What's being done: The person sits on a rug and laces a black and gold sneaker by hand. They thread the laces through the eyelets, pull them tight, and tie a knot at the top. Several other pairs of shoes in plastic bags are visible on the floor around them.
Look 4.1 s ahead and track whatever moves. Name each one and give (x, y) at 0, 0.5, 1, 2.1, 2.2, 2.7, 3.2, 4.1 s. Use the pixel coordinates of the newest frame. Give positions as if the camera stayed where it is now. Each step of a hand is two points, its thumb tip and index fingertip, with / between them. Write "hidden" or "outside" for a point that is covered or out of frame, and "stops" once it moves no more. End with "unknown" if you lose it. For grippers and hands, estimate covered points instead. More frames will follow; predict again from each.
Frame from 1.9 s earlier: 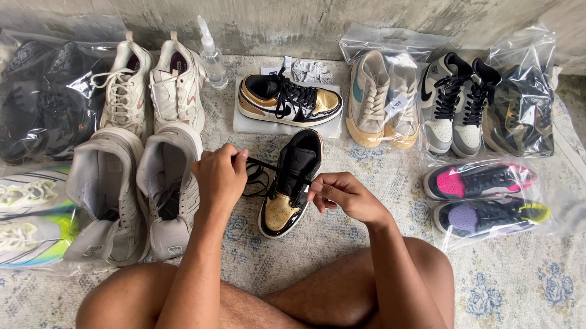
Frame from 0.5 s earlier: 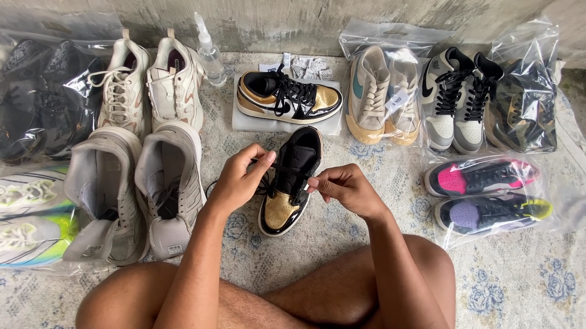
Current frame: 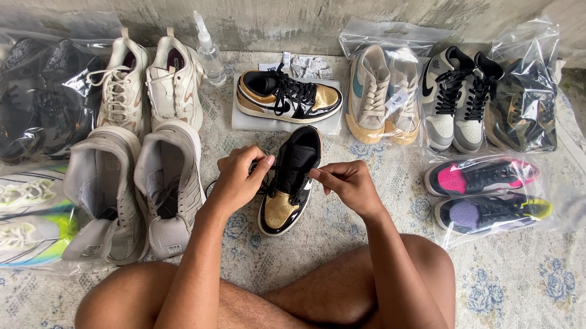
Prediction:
black shoelace: (275, 170) (248, 170) (247, 170) (248, 170) (247, 170) (304, 182) (294, 177) (307, 182)
left hand: (270, 159)/(267, 169) (301, 182)/(302, 185) (294, 182)/(296, 185) (299, 191)/(299, 198) (305, 191)/(302, 198) (288, 180)/(291, 188) (269, 168)/(272, 178) (283, 176)/(285, 184)
right hand: (314, 172)/(313, 182) (309, 180)/(307, 192) (311, 181)/(310, 181) (322, 194)/(310, 176) (310, 200)/(300, 186) (332, 188)/(329, 192) (342, 200)/(338, 200) (331, 189)/(332, 196)

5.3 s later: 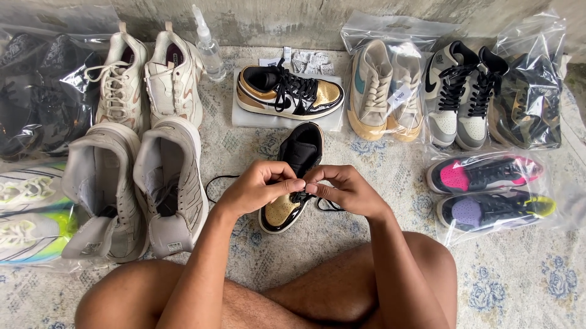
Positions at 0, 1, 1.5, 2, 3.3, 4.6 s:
black shoelace: (307, 192) (316, 196) (319, 201) (327, 196) (323, 209) (328, 199)
left hand: (301, 187)/(298, 192) (278, 175)/(283, 180) (297, 186)/(300, 193) (272, 186)/(276, 190) (293, 192)/(288, 208) (271, 169)/(273, 178)
right hand: (311, 189)/(307, 191) (328, 196)/(322, 190) (315, 185)/(313, 193) (354, 174)/(352, 184) (301, 204)/(298, 190) (338, 184)/(337, 191)

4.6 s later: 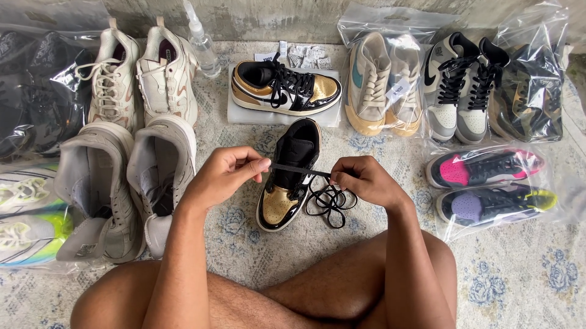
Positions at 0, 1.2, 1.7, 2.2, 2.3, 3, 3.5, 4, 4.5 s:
black shoelace: (324, 195) (321, 210) (315, 205) (311, 202) (312, 205) (293, 181) (292, 181) (292, 182) (279, 177)
left hand: (265, 165)/(267, 175) (290, 178)/(293, 173) (259, 159)/(264, 157) (252, 170)/(263, 146) (266, 169)/(285, 156) (273, 165)/(272, 176) (280, 158)/(282, 165) (275, 165)/(278, 173) (260, 156)/(257, 161)
right hand: (335, 179)/(334, 186) (297, 179)/(294, 181) (300, 177)/(296, 186) (301, 184)/(300, 198) (299, 185)/(297, 198) (300, 181)/(299, 196) (299, 182)/(298, 197) (301, 178)/(299, 194) (304, 178)/(302, 194)

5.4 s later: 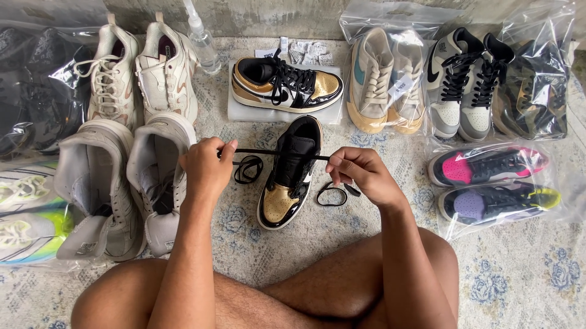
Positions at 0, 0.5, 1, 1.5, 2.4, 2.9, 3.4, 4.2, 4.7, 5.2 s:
black shoelace: (270, 154) (298, 178) (276, 145) (266, 157) (272, 159) (286, 176) (277, 168) (268, 193) (271, 207) (272, 217)
left hand: (235, 144)/(228, 153) (289, 167)/(300, 159) (240, 130)/(247, 118) (232, 143)/(226, 111) (251, 140)/(261, 154) (280, 147)/(280, 149) (267, 150)/(267, 173) (290, 193)/(301, 189) (295, 186)/(296, 188) (289, 173)/(290, 175)
right hand: (336, 159)/(330, 172) (301, 168)/(297, 180) (331, 159)/(329, 165) (329, 163)/(327, 173) (314, 169)/(313, 181) (309, 177)/(304, 185) (305, 174)/(302, 184) (299, 190)/(306, 200) (307, 193)/(315, 201) (299, 175)/(295, 158)

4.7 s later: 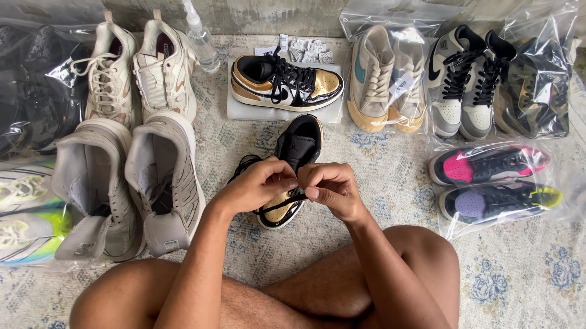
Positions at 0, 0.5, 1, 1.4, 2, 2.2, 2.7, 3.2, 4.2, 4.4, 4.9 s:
black shoelace: (270, 207) (270, 217) (243, 179) (245, 182) (246, 175) stops
left hand: (294, 185)/(295, 188) (288, 173)/(289, 175) (291, 186)/(294, 188) (296, 191)/(296, 190) (285, 195)/(288, 176) (282, 196)/(289, 182) (279, 197)/(289, 185) (281, 197)/(286, 189) stops
right hand: (306, 193)/(314, 201) (298, 174)/(294, 158) (301, 196)/(299, 195) (305, 201)/(299, 197) (318, 194)/(316, 190) (317, 192)/(314, 189) (303, 197)/(301, 193) (297, 196)/(299, 194) (294, 185)/(299, 193) (298, 191)/(298, 196) (298, 194)/(300, 191)

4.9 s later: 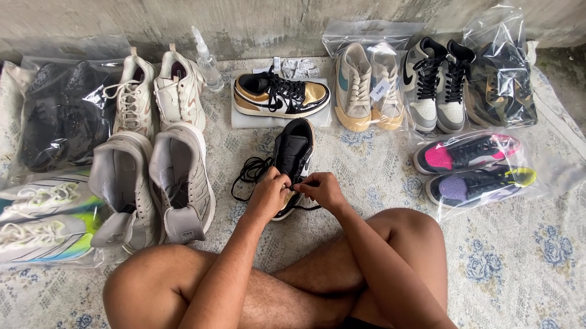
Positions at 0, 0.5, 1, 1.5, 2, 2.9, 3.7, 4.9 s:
black shoelace: (252, 174) (251, 174) (250, 173) (252, 173) (252, 173) (284, 181) (264, 175) (275, 180)
left hand: (287, 192)/(285, 188) (283, 189)/(281, 187) (280, 179)/(280, 180) (291, 188)/(283, 176) (280, 179)/(284, 173) (268, 169)/(265, 163) (318, 206)/(306, 186) (265, 173)/(267, 182)
right hand: (298, 188)/(299, 187) (298, 188)/(298, 189) (298, 189)/(298, 188) (299, 192)/(297, 187) (299, 192)/(298, 186) (312, 194)/(310, 185) (311, 179)/(312, 170) (307, 193)/(298, 192)

